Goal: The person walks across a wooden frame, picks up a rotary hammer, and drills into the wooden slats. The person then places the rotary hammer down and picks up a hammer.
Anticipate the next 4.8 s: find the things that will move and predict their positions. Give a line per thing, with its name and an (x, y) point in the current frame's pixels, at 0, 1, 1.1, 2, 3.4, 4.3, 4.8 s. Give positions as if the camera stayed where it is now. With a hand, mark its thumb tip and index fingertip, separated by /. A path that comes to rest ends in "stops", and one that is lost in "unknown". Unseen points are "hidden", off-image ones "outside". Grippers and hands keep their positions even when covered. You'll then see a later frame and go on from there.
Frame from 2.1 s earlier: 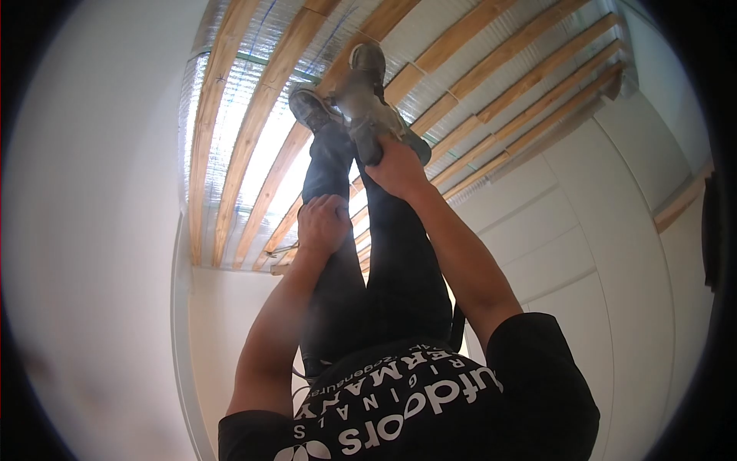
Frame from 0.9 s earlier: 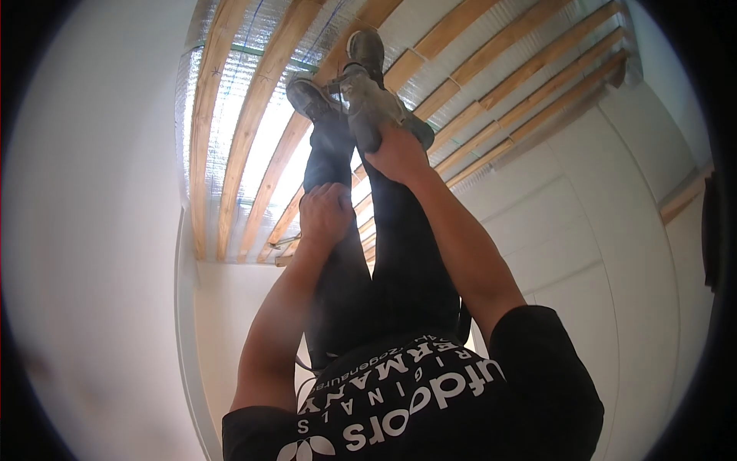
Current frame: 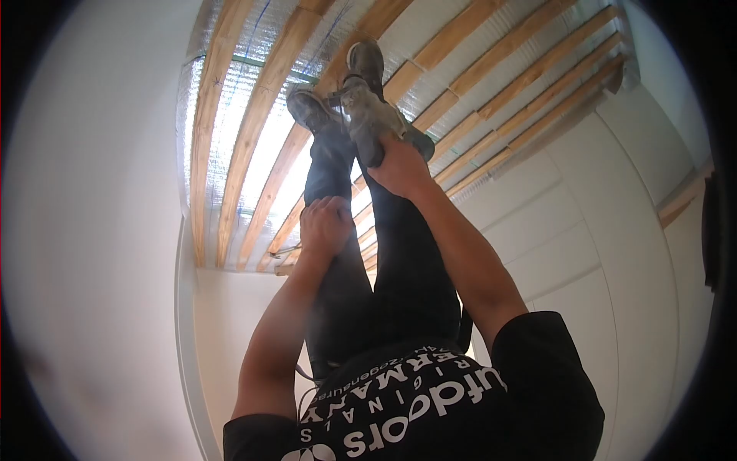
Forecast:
right hand: (369, 166)/(379, 147) (365, 164)/(375, 147) (366, 164)/(375, 148) (367, 160)/(376, 144) (365, 147)/(372, 143) (368, 152)/(372, 141) (365, 157)/(369, 145)

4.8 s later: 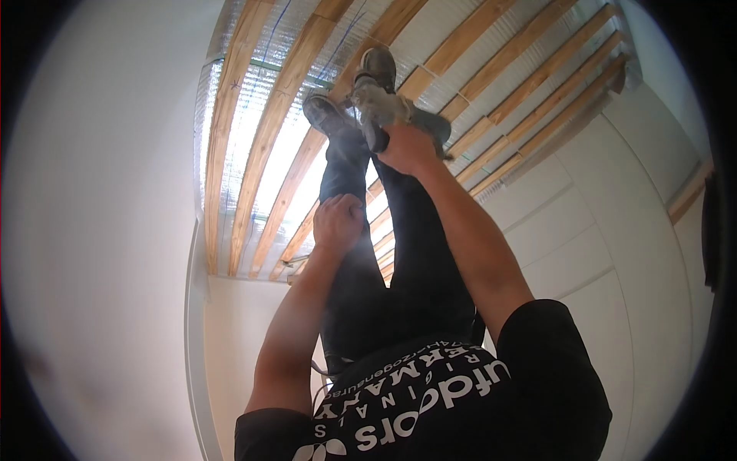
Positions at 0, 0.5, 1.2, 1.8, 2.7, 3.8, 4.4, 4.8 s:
grey and blue rotary hammer: (390, 113) (391, 114) (398, 122) (434, 164) (527, 303) (396, 341) (382, 340) (388, 328)
left hand: (353, 207)/(357, 207) (356, 206)/(359, 205) (352, 207)/(356, 206) (346, 213)/(348, 208) (289, 282)/(281, 217) (496, 355)/(495, 309) (579, 328)/(586, 273) (528, 373)/(529, 307)
right hand: (382, 152)/(385, 141) (379, 152)/(386, 140) (385, 166)/(389, 156) (440, 215)/(439, 188) (518, 320)/(512, 307) (382, 357)/(382, 344) (367, 356)/(367, 343) (374, 347)/(374, 333)

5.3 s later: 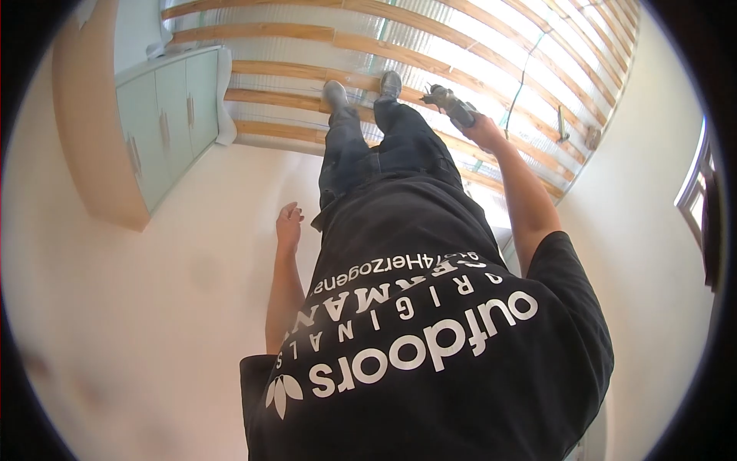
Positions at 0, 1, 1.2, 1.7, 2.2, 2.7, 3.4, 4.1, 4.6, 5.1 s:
grey and blue rotary hammer: (454, 107) (471, 119) (471, 117) (437, 80) (373, 35) (369, 42) (366, 39) stops
left hand: (297, 211)/(296, 203) (285, 183)/(283, 173) (279, 182)/(280, 171) (258, 121)/(260, 117) (309, 51)/(312, 51) (332, 61)/(333, 62) (336, 66)/(335, 70) stops
right hand: (461, 129)/(463, 119) (471, 140)/(471, 130) (473, 138)/(473, 130) (437, 103)/(440, 95) (367, 54)/(370, 54) (358, 57)/(362, 56) (357, 51)/(360, 51) stops

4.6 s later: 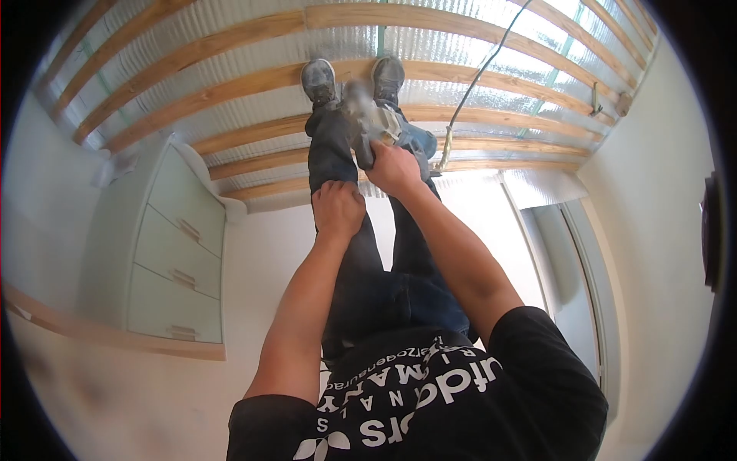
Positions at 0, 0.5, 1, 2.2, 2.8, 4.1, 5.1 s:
grey and blue rotary hammer: (380, 124) (379, 122) (379, 122) (377, 117) (382, 122) (392, 44) (376, 21)
left hand: (352, 190)/(352, 191) (355, 192)/(355, 192) (356, 192)/(357, 191) (353, 194)/(354, 193) (355, 191)/(355, 192) (348, 136)/(349, 135) (344, 107)/(345, 109)
right hand: (373, 166)/(376, 156) (372, 161)/(375, 151) (371, 160)/(376, 154) (370, 153)/(373, 144) (374, 162)/(377, 153) (395, 90)/(398, 76) (373, 69)/(380, 59)

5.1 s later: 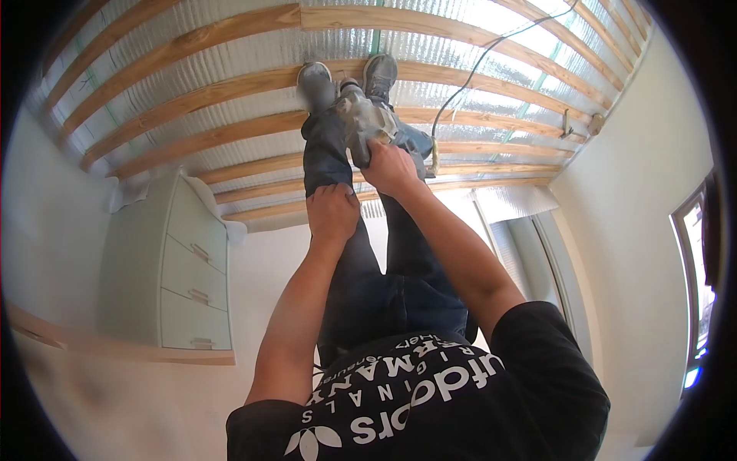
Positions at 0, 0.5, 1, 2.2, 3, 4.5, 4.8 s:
grey and blue rotary hammer: (372, 121) (373, 121) (374, 121) (374, 116) (371, 114) (411, 144) (435, 117)
left hand: (348, 194)/(349, 194) (351, 192)/(351, 193) (350, 189)/(351, 191) (349, 190)/(349, 193) (349, 192)/(349, 193) (358, 193)/(360, 191) (366, 190)/(366, 181)
right hand: (368, 165)/(373, 154) (370, 164)/(374, 151) (371, 162)/(373, 151) (373, 153)/(370, 143) (368, 151)/(369, 142) (414, 194)/(414, 178) (435, 177)/(433, 158)

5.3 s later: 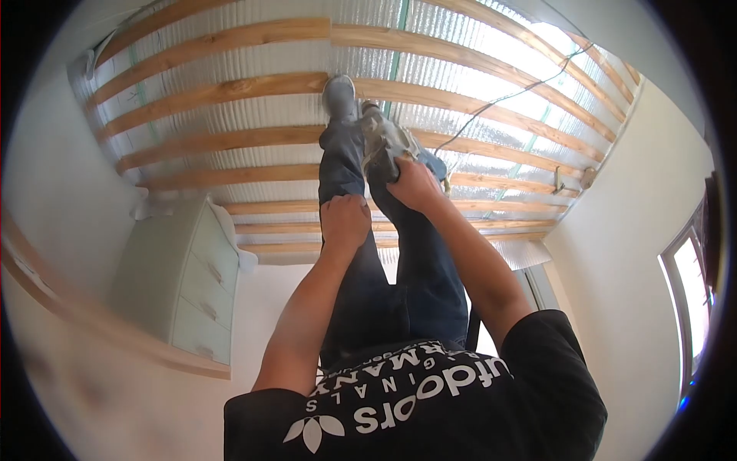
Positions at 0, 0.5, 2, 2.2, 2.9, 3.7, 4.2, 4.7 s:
grey and blue rotary hammer: (389, 144) (392, 148) (379, 115) (380, 115) (385, 115) stops
left hand: (361, 203)/(360, 203) (367, 213)/(365, 214) (354, 191)/(353, 194) (357, 192)/(354, 194) (363, 185)/(362, 187) stops
right hand: (392, 180)/(396, 171) (394, 176)/(398, 166) (381, 149)/(388, 139) (381, 149)/(387, 141) (379, 147)/(386, 142) (382, 150)/(388, 142) (381, 147)/(388, 139) (385, 145)/(388, 137)

